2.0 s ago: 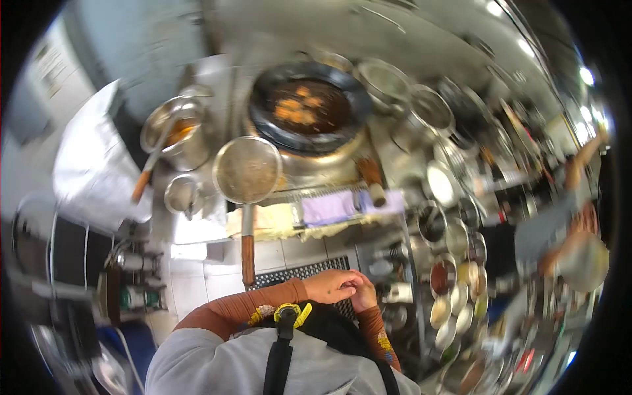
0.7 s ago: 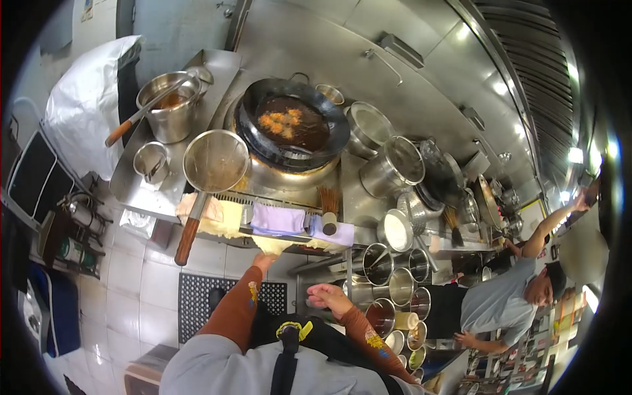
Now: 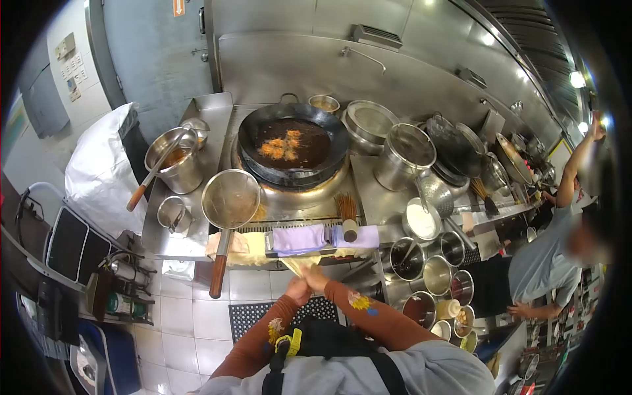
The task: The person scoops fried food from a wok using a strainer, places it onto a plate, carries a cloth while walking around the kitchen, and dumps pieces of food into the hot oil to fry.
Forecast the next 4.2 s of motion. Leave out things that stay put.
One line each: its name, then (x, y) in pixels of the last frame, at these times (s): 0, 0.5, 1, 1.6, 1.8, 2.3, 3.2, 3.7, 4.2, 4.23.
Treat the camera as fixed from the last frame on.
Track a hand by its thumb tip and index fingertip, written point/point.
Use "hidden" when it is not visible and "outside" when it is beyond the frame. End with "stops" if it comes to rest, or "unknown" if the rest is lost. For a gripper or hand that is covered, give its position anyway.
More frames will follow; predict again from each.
mesh strainer with wooden handle: (228, 217) (228, 217) (228, 217) (228, 217) (228, 217) (228, 217) (222, 186) (216, 141) (255, 121) (257, 121)
long steel ladle with wooden grip: (167, 156) (167, 156) (167, 156) (171, 150) (176, 148) (286, 146) (383, 158) (386, 155) (352, 183) (352, 184)
left hand: (311, 274)/(315, 269) (294, 294)/(293, 281) (237, 247)/(239, 239) (146, 200)/(140, 187) (168, 192)/(164, 189) (314, 260)/(311, 267) (217, 279)/(216, 261) (223, 225)/(210, 203) (238, 154)/(240, 141) (238, 153)/(241, 141)
right hand: (299, 266)/(307, 266) (300, 269)/(303, 271) (377, 192)/(382, 182) (362, 218)/(360, 209) (349, 247)/(345, 240) (295, 239)/(287, 234) (379, 218)/(378, 214) (382, 213)/(380, 209) (355, 239)/(354, 235) (355, 241)/(353, 237)

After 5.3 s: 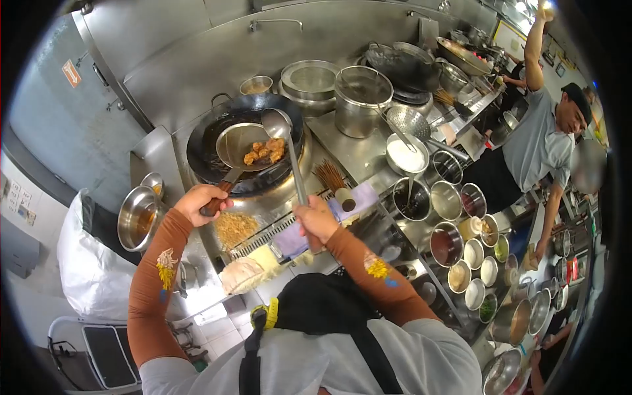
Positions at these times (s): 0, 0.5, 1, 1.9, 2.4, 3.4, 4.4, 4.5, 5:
mesh strainer with wooden handle: (238, 162) (233, 143) (220, 154) (228, 162) (191, 227) hidden hidden hidden hidden
long steel ladle with wooden grip: (295, 168) (285, 110) (280, 124) (255, 176) (328, 219) (490, 380) outside outside outside
golden fried food pieces: (265, 151) (244, 129) (222, 133) (229, 146) (267, 139) (517, 314) outside outside (525, 336)
small steel bowl with green vegetables: hidden hidden hidden hidden hidden hidden outside hidden (544, 366)
left hand: (226, 194)/(228, 194) (224, 201)/(228, 193) (221, 222)/(224, 212) (226, 217)/(228, 215) (246, 304)/(232, 289) (405, 287)/(406, 280) outside outside (534, 332)/(534, 329)
right hand: (296, 206)/(298, 210) (313, 179)/(319, 154) (316, 184)/(318, 156) (263, 187)/(271, 194) (387, 264)/(364, 238) outside/(469, 393) outside outside outside

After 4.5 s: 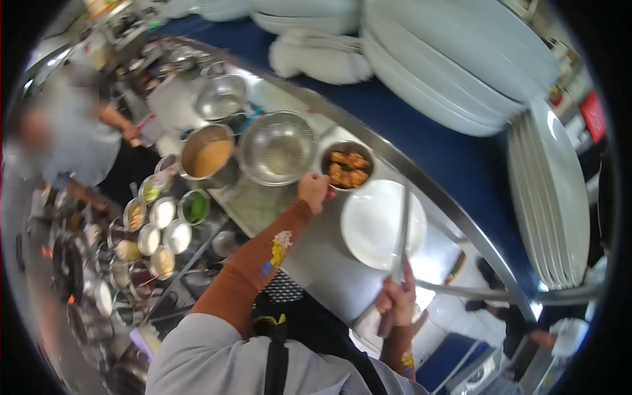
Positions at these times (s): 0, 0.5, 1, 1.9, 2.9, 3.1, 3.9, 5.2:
long steel ladle with wooden grip: (404, 222) (381, 203) (379, 210) (408, 234) (346, 210) (328, 186) (163, 260) (138, 383)
golden fried food pieces: (349, 168) (198, 152) (168, 114) (67, 270) stops
small steel bowl with green vegetables: (348, 166) (176, 147) (153, 108) (111, 144) (111, 144) (111, 144) (111, 144) hidden
white oval plate: (383, 224) (383, 224) (383, 224) (381, 224) (155, 110) (168, 111) (174, 111) (174, 111)
left hand: (328, 178)/(326, 178) (176, 161)/(175, 161) (158, 122)/(158, 123) (353, 224)/(356, 218) (149, 125)/(151, 119) (164, 124)/(166, 122) (163, 309)/(169, 304) (130, 371)/(129, 366)
right hand: (388, 285)/(403, 259) (365, 286)/(371, 261) (323, 282)/(343, 259) (387, 306)/(393, 281) (297, 292)/(303, 287) (274, 284)/(285, 271) (182, 291)/(185, 276) (136, 346)/(146, 356)

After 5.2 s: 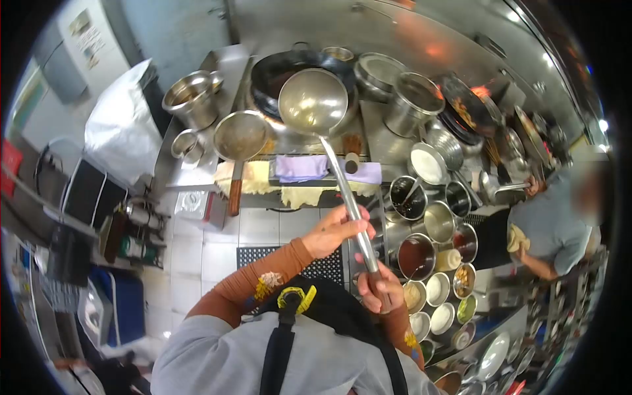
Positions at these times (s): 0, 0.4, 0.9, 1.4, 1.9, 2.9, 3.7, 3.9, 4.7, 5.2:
long steel ladle with wooden grip: (336, 168) (251, 78) (194, 93) (183, 98) (183, 98) (183, 98) hidden hidden hidden hidden
folded purple cloth: (300, 167) (300, 167) (300, 167) (300, 167) (300, 167) (158, 183) (108, 348) (97, 357) outside outside
left hand: (362, 221)/(367, 215) (237, 187)/(234, 175) (227, 198)/(227, 194) (215, 226)/(215, 226) (237, 298)/(231, 298) (169, 287)/(168, 285) (115, 369)/(111, 360) (103, 374)/(102, 367) outside outside
right hand: (382, 281)/(361, 258) (248, 157)/(258, 122) (177, 117)/(188, 103) (315, 214)/(317, 214) (331, 214)/(337, 213) (156, 178)/(156, 169) (92, 345)/(92, 344) (83, 353)/(83, 353) unknown

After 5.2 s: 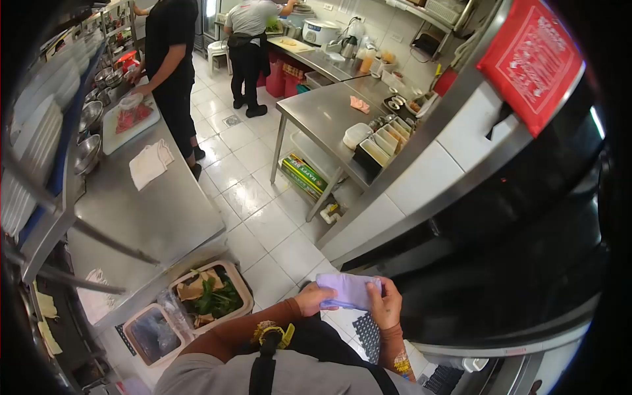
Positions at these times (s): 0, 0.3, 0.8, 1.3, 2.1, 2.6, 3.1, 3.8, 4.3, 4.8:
folded purple cloth: (348, 291) (320, 217) (279, 148) (250, 99) (228, 64) (224, 49) (216, 48) (194, 52) (182, 39) (155, 46)
left hand: (335, 292)/(340, 286) (314, 214)/(317, 211) (286, 143)/(288, 139) (255, 87)/(255, 89) (232, 56)/(231, 57) (228, 42)/(226, 43) (219, 40)/(218, 42) (195, 44)/(195, 46) (183, 32)/(184, 33) (155, 39)/(154, 41)
right hand: (371, 285)/(376, 279) (341, 197)/(341, 194) (284, 129)/(281, 128) (283, 78)/(284, 81) (285, 84)/(288, 87) (284, 43)/(297, 42) (287, 51)/(296, 45) (218, 44)/(221, 46) (210, 75)/(213, 78) (175, 44)/(176, 47)

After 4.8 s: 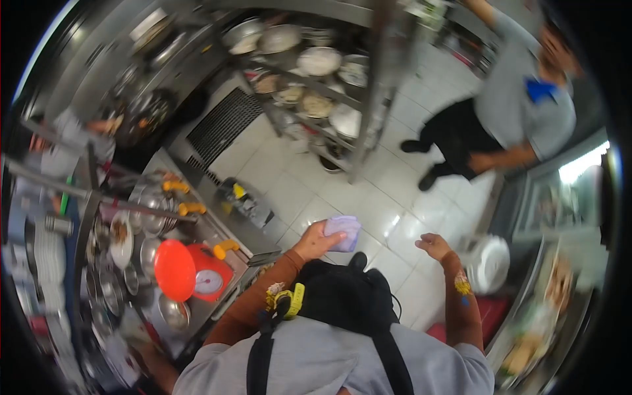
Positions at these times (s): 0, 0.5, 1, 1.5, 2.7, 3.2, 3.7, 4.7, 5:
folded purple cloth: (342, 233) (314, 168) (342, 152) (336, 174) (346, 196) (296, 233) (336, 225) (328, 232) (285, 234)
left hand: (345, 238)/(349, 227) (318, 169)/(320, 165) (338, 168)/(333, 173) (331, 178)/(329, 180) (347, 225)/(339, 217) (273, 231)/(273, 226) (332, 247)/(322, 241) (323, 252)/(318, 250) (278, 249)/(276, 245)
right hand: (414, 249)/(417, 241) (316, 165)/(316, 157) (347, 141)/(347, 138) (346, 167)/(347, 165) (348, 171)/(349, 173) (320, 228)/(312, 222) (340, 200)/(340, 203) (336, 206)/(334, 207) (291, 206)/(288, 206)

